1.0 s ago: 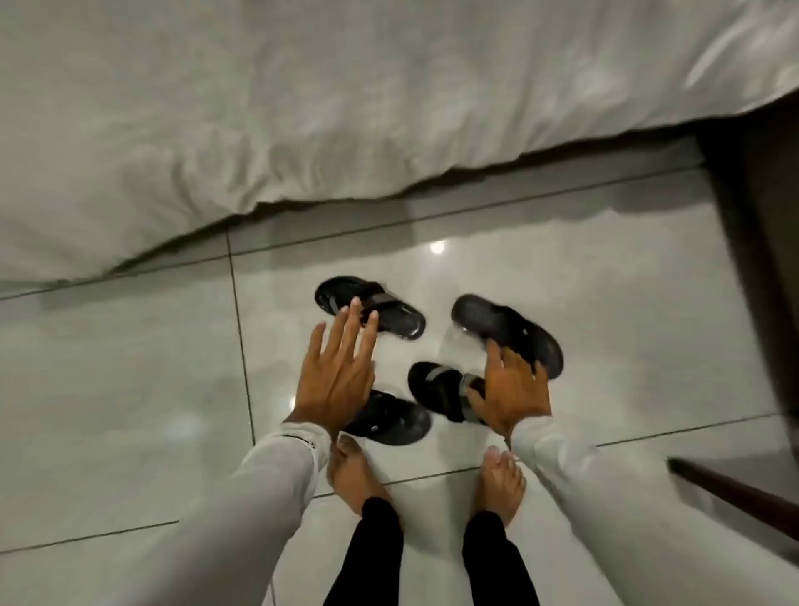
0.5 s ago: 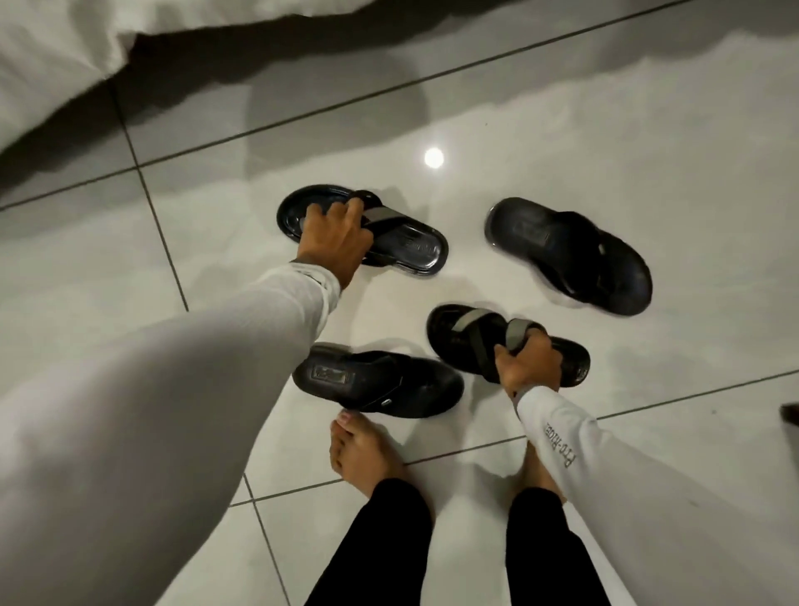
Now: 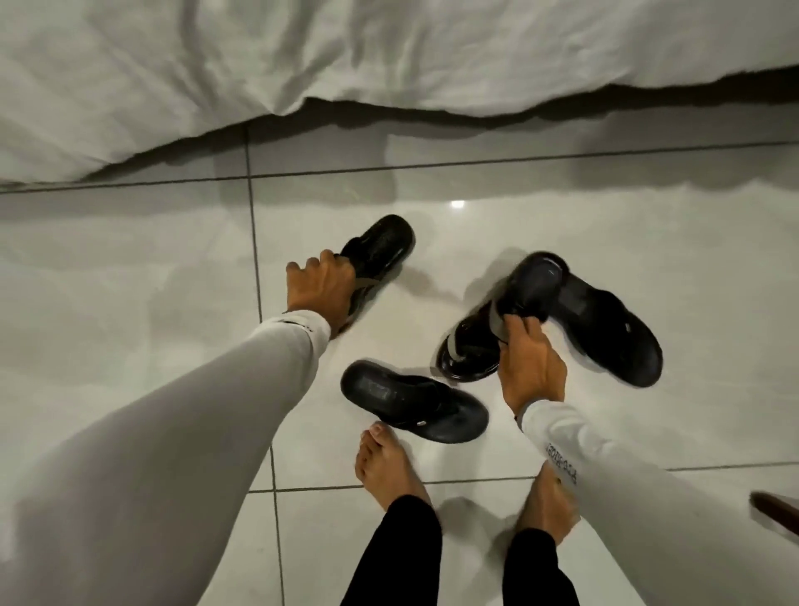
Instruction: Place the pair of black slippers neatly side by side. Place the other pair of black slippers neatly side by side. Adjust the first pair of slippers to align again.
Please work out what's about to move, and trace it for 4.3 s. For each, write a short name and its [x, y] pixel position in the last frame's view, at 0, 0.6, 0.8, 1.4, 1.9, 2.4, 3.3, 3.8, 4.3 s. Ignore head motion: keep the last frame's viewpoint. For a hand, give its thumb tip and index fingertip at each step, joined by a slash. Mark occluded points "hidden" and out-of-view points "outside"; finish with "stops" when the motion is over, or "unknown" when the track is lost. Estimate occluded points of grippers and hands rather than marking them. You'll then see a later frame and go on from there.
black sandal with grey straps: [367, 269] [300, 297] stops
black sandal with grey straps: [502, 317] [351, 285] stops
plain black flip-flop: [415, 401] [415, 401] [415, 401] [417, 403] [516, 342] [529, 292] [605, 246] stops
plain black flip-flop: [602, 327] [602, 327] [602, 327] [597, 322] [620, 332] [616, 283] [664, 236] [654, 254] [654, 254]
left hand: [343, 286]/[333, 273] [281, 305]/[283, 292] [304, 300]/[296, 283] [476, 415]/[443, 401] [555, 382]/[544, 362] [571, 323]/[566, 298] [638, 292]/[625, 253] [441, 370]/[413, 314] [308, 326]/[282, 271]
right hand: [511, 350]/[507, 320] [361, 297]/[341, 268] [365, 296]/[350, 255] [625, 360]/[610, 336] [664, 377]/[639, 351] [648, 316]/[630, 303] [703, 302]/[682, 253] [503, 333]/[497, 273] [362, 300]/[349, 258]

